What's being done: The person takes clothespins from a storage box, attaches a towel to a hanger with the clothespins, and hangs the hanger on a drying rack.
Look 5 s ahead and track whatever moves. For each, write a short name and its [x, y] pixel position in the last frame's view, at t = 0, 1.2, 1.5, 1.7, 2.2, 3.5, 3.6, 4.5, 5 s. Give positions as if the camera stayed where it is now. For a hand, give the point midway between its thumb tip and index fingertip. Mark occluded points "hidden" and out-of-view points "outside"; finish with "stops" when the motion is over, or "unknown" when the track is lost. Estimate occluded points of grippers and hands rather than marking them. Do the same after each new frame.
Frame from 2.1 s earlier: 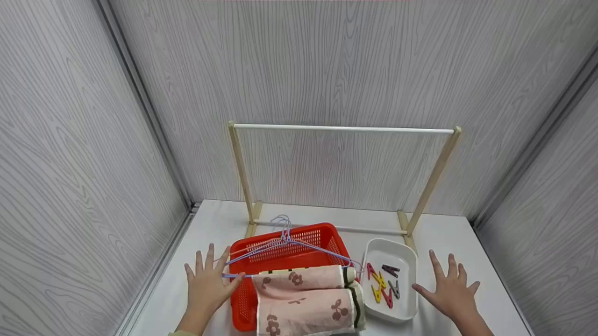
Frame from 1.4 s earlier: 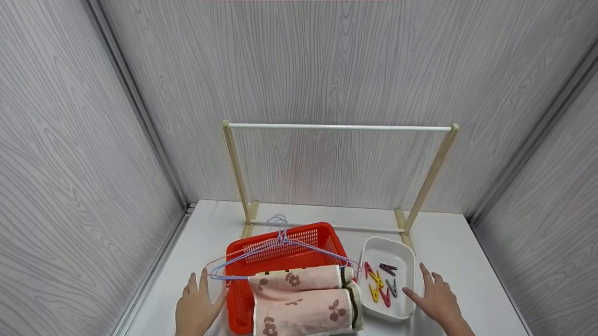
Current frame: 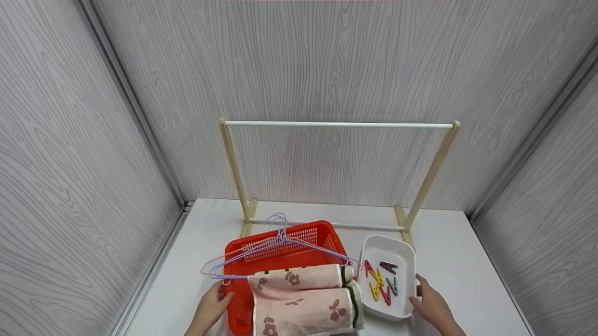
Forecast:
left hand: [228, 282] [227, 273] [227, 268] [227, 268] [229, 263] stops
right hand: [410, 282] [412, 277] [413, 277] [412, 272] [412, 271] [412, 271] [412, 270] [402, 253] [384, 254]

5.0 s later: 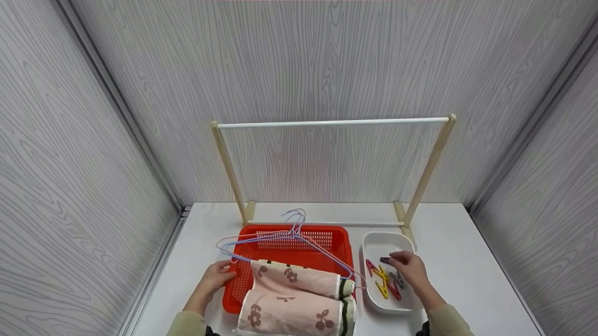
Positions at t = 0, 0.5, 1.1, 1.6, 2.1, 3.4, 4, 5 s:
right hand: [386, 253] [376, 258] [369, 260] [366, 262] [367, 263] [368, 260] [369, 259] [374, 263]

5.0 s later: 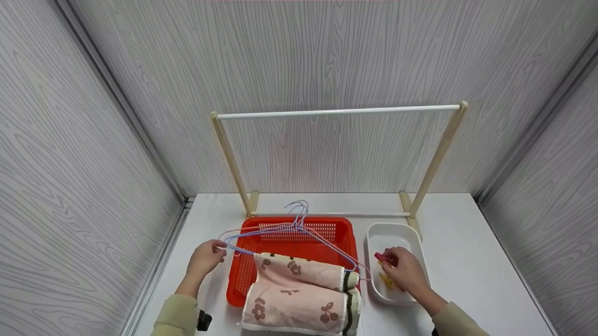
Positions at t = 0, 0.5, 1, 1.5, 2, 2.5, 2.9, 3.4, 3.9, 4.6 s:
blue wire hanger: [297, 225] [297, 225] [298, 225] [297, 225] [298, 225] [295, 225] [291, 223] [286, 228] stops
left hand: [222, 245] [231, 234] [232, 233] [235, 233] [240, 231] [240, 229] [237, 231] [239, 247] [244, 257] [239, 256]

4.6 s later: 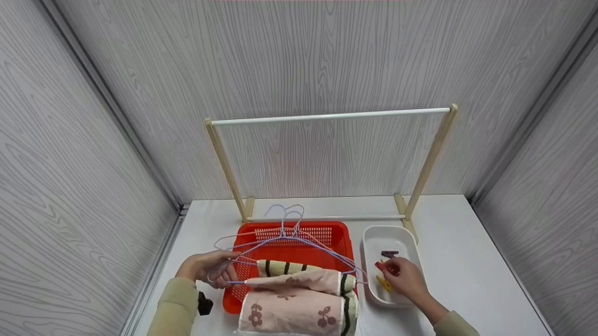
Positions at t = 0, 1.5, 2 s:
blue wire hanger: [282, 236] [286, 208] [302, 196]
pink floral towel: [292, 300] [294, 289] [296, 283]
left hand: [235, 263] [235, 231] [240, 213]

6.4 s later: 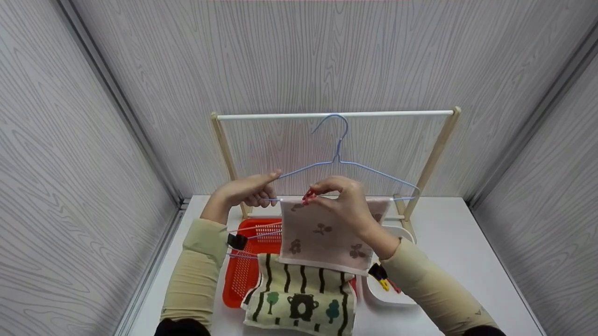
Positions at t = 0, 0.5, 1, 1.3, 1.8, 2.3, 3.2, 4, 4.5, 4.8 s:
red clothespin: [308, 197] [294, 196] [287, 199] [287, 202] [286, 202] [284, 201] [281, 201] stops
right hand: [307, 189] [292, 187] [283, 191] [282, 195] [281, 196] [286, 195] [321, 205] [355, 218] [374, 229] [381, 233]

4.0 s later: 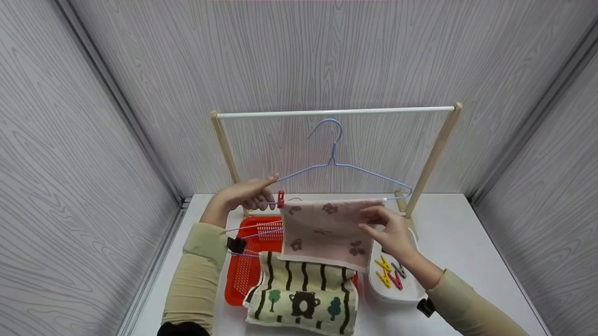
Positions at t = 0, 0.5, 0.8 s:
right hand: [356, 215] [375, 226] [382, 230]

